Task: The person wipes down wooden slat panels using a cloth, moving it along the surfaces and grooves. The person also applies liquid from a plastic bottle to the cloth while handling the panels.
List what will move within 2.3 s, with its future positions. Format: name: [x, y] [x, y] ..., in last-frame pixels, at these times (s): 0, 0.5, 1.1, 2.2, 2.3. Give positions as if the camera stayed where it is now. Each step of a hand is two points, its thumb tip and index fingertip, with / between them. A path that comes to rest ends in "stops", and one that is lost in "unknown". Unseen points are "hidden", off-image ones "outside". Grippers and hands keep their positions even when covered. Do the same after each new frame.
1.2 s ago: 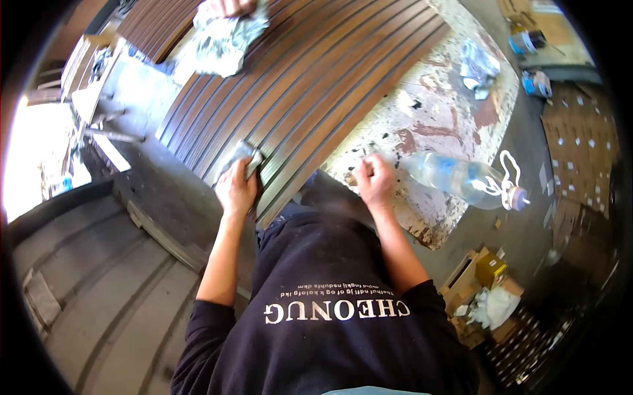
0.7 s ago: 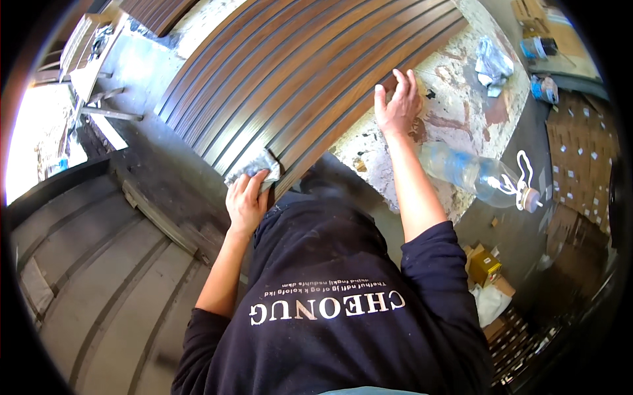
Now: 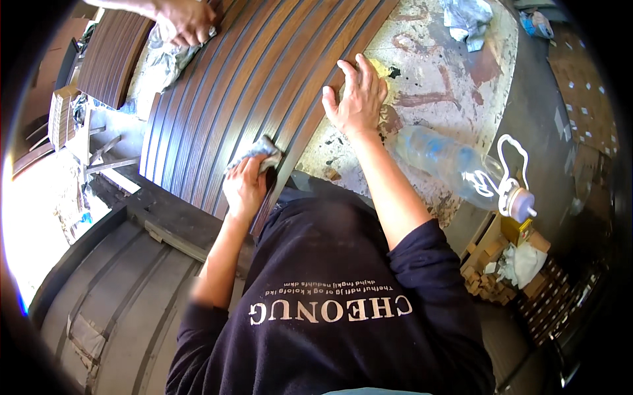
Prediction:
small folded grey-white cloth: [258, 154] [249, 172] [250, 171] [232, 215] [242, 217]
left hand: [262, 170]/[265, 156] [254, 185]/[257, 171] [259, 179]/[259, 167] [236, 238]/[230, 229] [251, 236]/[246, 223]
right hand: [329, 88]/[345, 60] [328, 88]/[344, 63] [329, 88]/[345, 61] [341, 77]/[353, 51] [342, 77]/[354, 51]

